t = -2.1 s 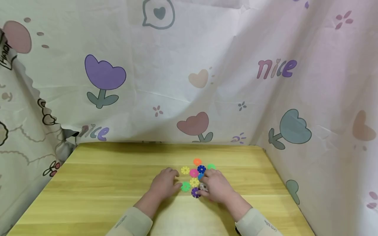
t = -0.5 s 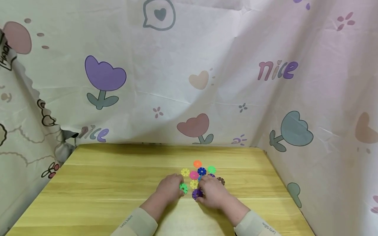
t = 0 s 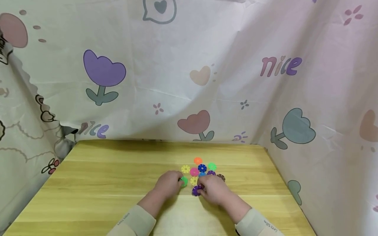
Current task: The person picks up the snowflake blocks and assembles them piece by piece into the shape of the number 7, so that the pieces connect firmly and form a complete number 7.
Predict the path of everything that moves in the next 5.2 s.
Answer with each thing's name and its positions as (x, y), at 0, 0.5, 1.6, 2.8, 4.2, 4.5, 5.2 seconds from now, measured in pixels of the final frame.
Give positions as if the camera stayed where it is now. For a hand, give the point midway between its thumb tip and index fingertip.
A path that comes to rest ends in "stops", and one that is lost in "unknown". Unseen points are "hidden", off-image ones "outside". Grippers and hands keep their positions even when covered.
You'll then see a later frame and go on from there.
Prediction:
green snowflake block: (184, 182) (184, 178) (186, 182) (187, 187) (190, 187) (185, 188) (182, 187)
purple snowflake block: (197, 191) (196, 181) (196, 181) (197, 186) (199, 187) (197, 189) (190, 186)
left hand: (179, 186) (178, 181) (181, 184) (183, 187) (189, 185) (191, 191) (186, 190)
right hand: (195, 192) (193, 182) (194, 184) (193, 190) (194, 191) (195, 192) (218, 174)

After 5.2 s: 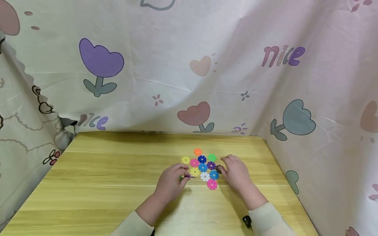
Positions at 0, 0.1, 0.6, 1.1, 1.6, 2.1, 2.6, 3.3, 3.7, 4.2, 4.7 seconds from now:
brown snowflake block: (219, 168) (219, 168) (220, 168) (219, 168) (215, 167) (205, 171) (201, 174) (200, 174) (200, 175) stops
right hand: (217, 165) (217, 165) (218, 171) (218, 170) (213, 169) (204, 173) (199, 176) (198, 175) (197, 176) stops

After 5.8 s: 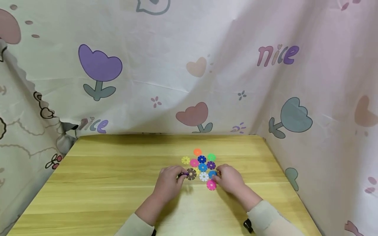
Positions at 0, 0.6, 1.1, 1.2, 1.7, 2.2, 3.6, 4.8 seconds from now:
light blue snowflake block: (213, 174) (212, 174) (211, 173) (210, 173) (205, 173) (202, 174) (199, 177) (192, 179)
left hand: (183, 177) (184, 179) (184, 179) (184, 179) (184, 179) (184, 179) (186, 180) (188, 183)
right hand: (211, 177) (210, 176) (209, 175) (208, 175) (205, 175) (200, 177) (196, 181) (209, 187)

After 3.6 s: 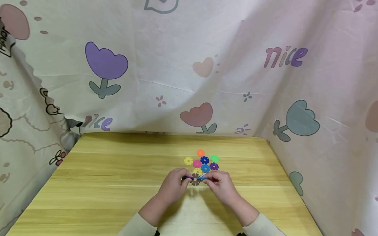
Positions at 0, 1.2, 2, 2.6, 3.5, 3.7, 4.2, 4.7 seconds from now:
bright pink snowflake block: hidden (215, 185) (209, 180) (206, 179) (205, 179) stops
right hand: (199, 182) (212, 188) (207, 180) (204, 179) (202, 178) stops

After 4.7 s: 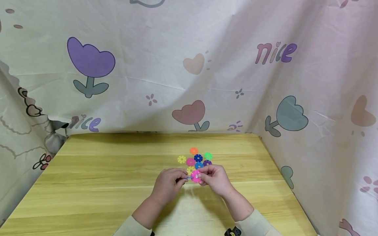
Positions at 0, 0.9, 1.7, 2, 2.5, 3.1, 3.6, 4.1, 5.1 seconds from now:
green snowflake block: hidden (177, 206) (183, 215) (183, 215) (182, 210) (183, 211) stops
light blue snowflake block: (188, 178) (192, 185) (189, 187) (189, 187) (186, 183) stops
bright pink snowflake block: (197, 176) (198, 179) (191, 179) (191, 179) (187, 175) stops
purple snowflake block: (207, 163) (207, 163) (207, 163) (207, 163) (208, 163) (209, 165) (205, 169) (199, 172) (198, 173)
left hand: (184, 181) (189, 187) (187, 178) (186, 178) (183, 174) stops
right hand: (194, 176) (194, 176) (209, 169) (210, 164) (205, 168) (207, 167) (203, 170) (198, 175) (196, 176)

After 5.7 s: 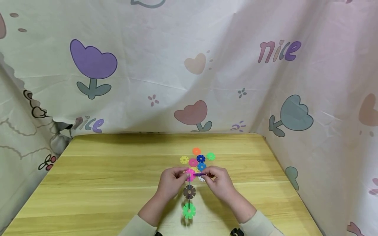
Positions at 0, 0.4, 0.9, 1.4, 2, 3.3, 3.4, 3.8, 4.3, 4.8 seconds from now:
green snowflake block: (189, 210) (187, 210) (186, 211) (187, 212) (184, 211) (174, 206) (173, 207) (173, 206) (174, 207) (176, 208)
purple snowflake block: (189, 201) (188, 201) (188, 202) (188, 202) (185, 202) (175, 198) stops
brown snowflake block: (190, 192) (189, 192) (188, 192) (188, 193) (188, 194) (179, 190) stops
bright pink snowflake block: (190, 175) (190, 175) (189, 175) (189, 175) (188, 176) (175, 173) stops
purple snowflake block: (200, 174) (199, 175) (199, 175) (198, 176) (198, 175) (184, 173) stops

